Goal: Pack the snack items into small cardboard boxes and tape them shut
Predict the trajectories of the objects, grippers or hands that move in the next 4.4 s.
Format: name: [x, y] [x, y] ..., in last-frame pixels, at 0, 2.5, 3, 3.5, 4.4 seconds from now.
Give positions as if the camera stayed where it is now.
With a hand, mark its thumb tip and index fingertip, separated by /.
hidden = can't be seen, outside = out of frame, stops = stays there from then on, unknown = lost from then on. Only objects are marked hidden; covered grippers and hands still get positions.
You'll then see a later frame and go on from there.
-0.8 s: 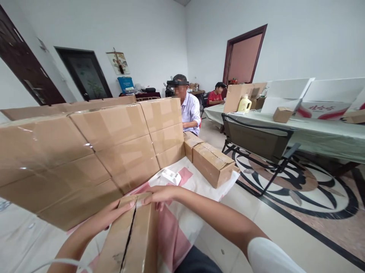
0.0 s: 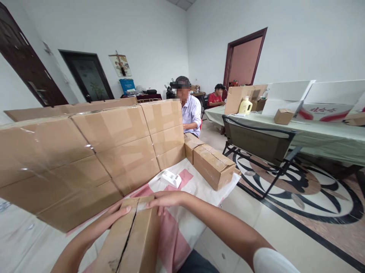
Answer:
long taped cardboard box: [131, 237] [130, 238] [129, 237] [134, 243] [281, 210]
left hand: [132, 205]/[135, 198] [129, 203]/[135, 200] [129, 204]/[135, 200] [138, 215]/[145, 208] [148, 205]/[149, 209]

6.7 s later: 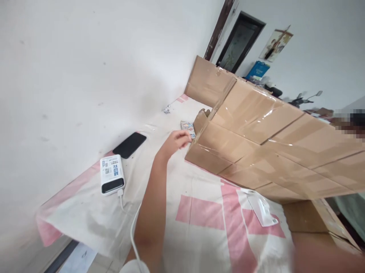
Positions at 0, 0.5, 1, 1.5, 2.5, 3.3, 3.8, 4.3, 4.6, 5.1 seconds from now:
small cardboard box with torn flaps: [201, 121] [204, 116] [198, 117] [174, 85] outside [268, 239] [250, 229] [242, 224] [240, 224] [234, 219]
colorful snack packet: [188, 129] [184, 129] [168, 122] [136, 110] [231, 253] [231, 229] hidden hidden hidden hidden
left hand: [194, 140]/[192, 143] [191, 135]/[185, 132] unknown

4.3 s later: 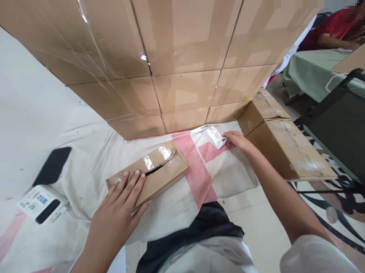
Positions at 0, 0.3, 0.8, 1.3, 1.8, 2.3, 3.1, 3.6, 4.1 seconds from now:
strip of clear tape: hidden hidden hidden hidden [220, 145] [185, 210] [148, 203] [137, 179] [139, 175]
left hand: [151, 202]/[145, 176] [151, 202]/[144, 176] [149, 200]/[143, 176] [148, 200]/[143, 176] [148, 200]/[144, 176] [185, 224]/[183, 213] [97, 236]/[101, 242] [120, 200]/[108, 192] [121, 184]/[117, 177]
right hand: [223, 132]/[223, 138] [219, 133]/[222, 138] [216, 134]/[221, 137] [220, 141]/[229, 150] [219, 145]/[228, 155] [191, 213]/[198, 230] [181, 182]/[186, 180] [149, 183]/[144, 170] [149, 183]/[144, 169]

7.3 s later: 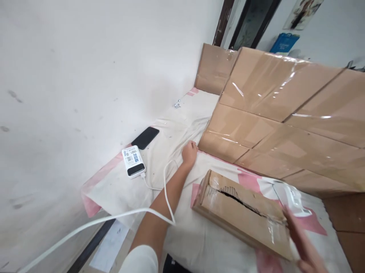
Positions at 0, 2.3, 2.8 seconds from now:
left hand: [197, 142]/[195, 144] [199, 148]/[197, 148] [197, 151]/[195, 145]
right hand: [289, 250]/[278, 208] [191, 141]/[193, 145] [285, 178]/[272, 181]

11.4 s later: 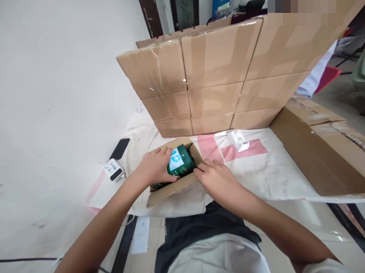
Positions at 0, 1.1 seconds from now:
cardboard box with notched flaps: [174, 173] [180, 163]
green canister: [174, 165] [183, 163]
left hand: [175, 176]/[172, 153] [168, 178]/[166, 183]
right hand: [204, 176]/[200, 178] [202, 179]/[210, 163]

